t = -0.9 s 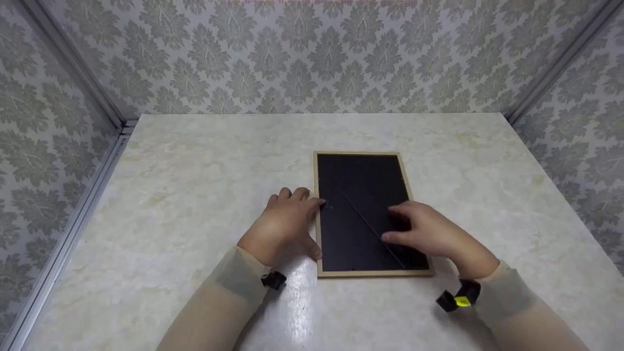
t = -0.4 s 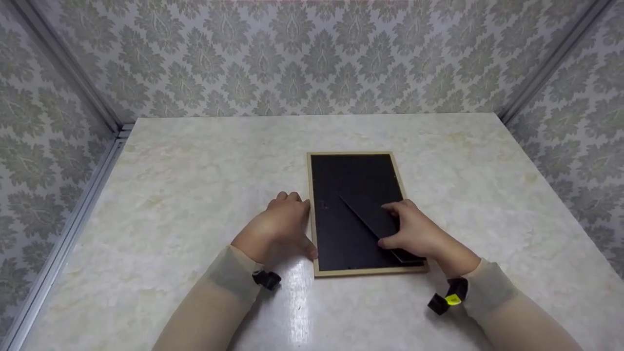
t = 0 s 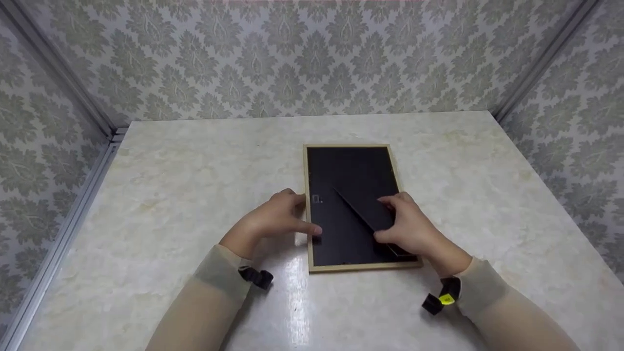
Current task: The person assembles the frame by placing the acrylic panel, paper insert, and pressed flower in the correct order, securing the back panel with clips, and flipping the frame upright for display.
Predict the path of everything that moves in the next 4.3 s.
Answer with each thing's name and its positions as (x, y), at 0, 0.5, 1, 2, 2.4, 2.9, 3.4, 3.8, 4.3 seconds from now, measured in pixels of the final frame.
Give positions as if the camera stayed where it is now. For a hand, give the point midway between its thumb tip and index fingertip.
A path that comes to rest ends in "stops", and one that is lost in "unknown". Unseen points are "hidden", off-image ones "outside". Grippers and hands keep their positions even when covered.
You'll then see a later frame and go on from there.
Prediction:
wooden picture frame with pressed flowers: (355, 204) (360, 189) (362, 174) (340, 143) (337, 137) (334, 146) (333, 153) (329, 149) (328, 148)
left hand: (313, 213) (307, 192) (307, 188) (284, 169) (278, 163) (276, 170) (276, 174) (270, 171) (271, 171)
right hand: (371, 214) (375, 203) (376, 196) (380, 191) (375, 193) (365, 214) (361, 226) (360, 224) (411, 141)

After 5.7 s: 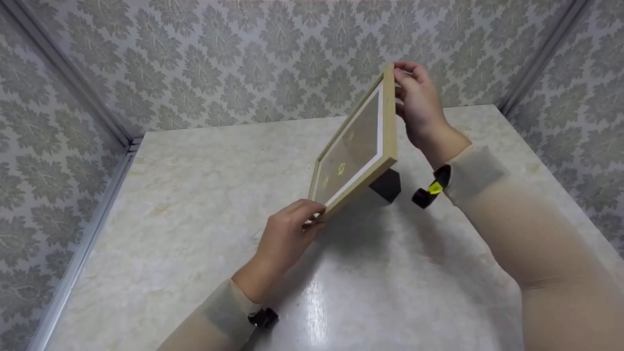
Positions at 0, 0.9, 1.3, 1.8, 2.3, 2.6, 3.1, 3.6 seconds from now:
wooden picture frame with pressed flowers: (355, 156) (356, 156) (356, 156) (357, 155) (367, 152) (372, 149) (373, 139) (374, 135)
left hand: (320, 217) (313, 182) (308, 143) (312, 149) (308, 158) (306, 164) (307, 176) (316, 184)
right hand: (387, 68) (421, 93) (418, 140) (398, 148) (428, 131) (436, 111) (429, 80) (424, 66)

